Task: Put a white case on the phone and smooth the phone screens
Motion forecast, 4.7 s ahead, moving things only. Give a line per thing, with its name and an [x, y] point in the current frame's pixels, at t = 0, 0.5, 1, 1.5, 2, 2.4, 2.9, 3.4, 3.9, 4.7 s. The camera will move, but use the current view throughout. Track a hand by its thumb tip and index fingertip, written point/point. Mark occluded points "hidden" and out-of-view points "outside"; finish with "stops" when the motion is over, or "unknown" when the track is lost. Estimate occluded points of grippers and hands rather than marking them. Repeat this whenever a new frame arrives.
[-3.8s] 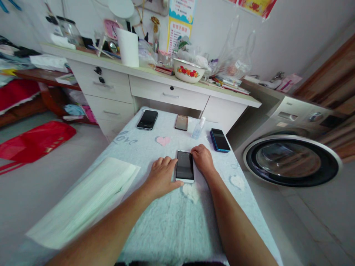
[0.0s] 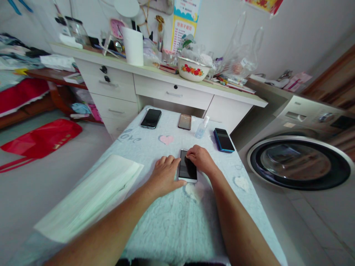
right hand: [189, 156]/[187, 157] [188, 164]/[185, 166] [188, 151]/[186, 152] [186, 154]/[184, 156] [188, 152]/[186, 153] [188, 150]/[185, 152] [183, 151]/[182, 155] [182, 152]/[179, 154] [182, 157]/[179, 159] [182, 157]/[180, 160]

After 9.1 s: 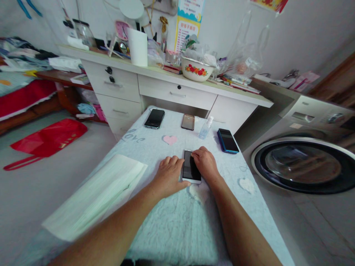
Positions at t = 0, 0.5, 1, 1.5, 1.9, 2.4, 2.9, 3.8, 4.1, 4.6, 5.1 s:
right hand: [194, 154]/[191, 157] [188, 161]/[185, 164] [186, 159]/[184, 161] [186, 164]/[183, 167] [187, 173]/[184, 177] [186, 181]/[184, 187] [188, 175]/[184, 179] [194, 161]/[191, 163] [193, 160]/[190, 163] [190, 173]/[185, 178] [191, 181]/[186, 186]

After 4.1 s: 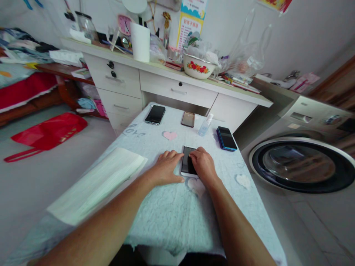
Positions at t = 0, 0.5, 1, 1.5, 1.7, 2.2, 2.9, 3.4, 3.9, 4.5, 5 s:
right hand: [192, 155]/[189, 158] [189, 167]/[184, 172] [189, 174]/[185, 179] [191, 173]/[187, 177] [186, 174]/[183, 177] [188, 175]/[184, 178] [185, 173]/[182, 178] [192, 174]/[188, 178] [186, 173]/[183, 176] [197, 176]/[194, 179] [203, 175]/[199, 178]

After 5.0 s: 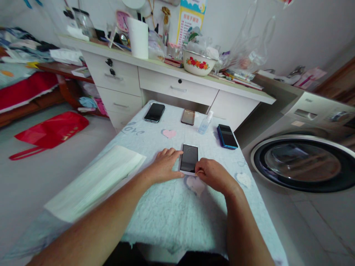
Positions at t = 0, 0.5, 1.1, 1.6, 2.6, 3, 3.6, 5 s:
right hand: [202, 173]/[198, 176] [200, 173]/[196, 176] [186, 169]/[184, 172] [191, 173]/[188, 178] [190, 171]/[187, 176] [190, 162]/[188, 166] [188, 165]/[184, 168] [188, 159]/[185, 159]

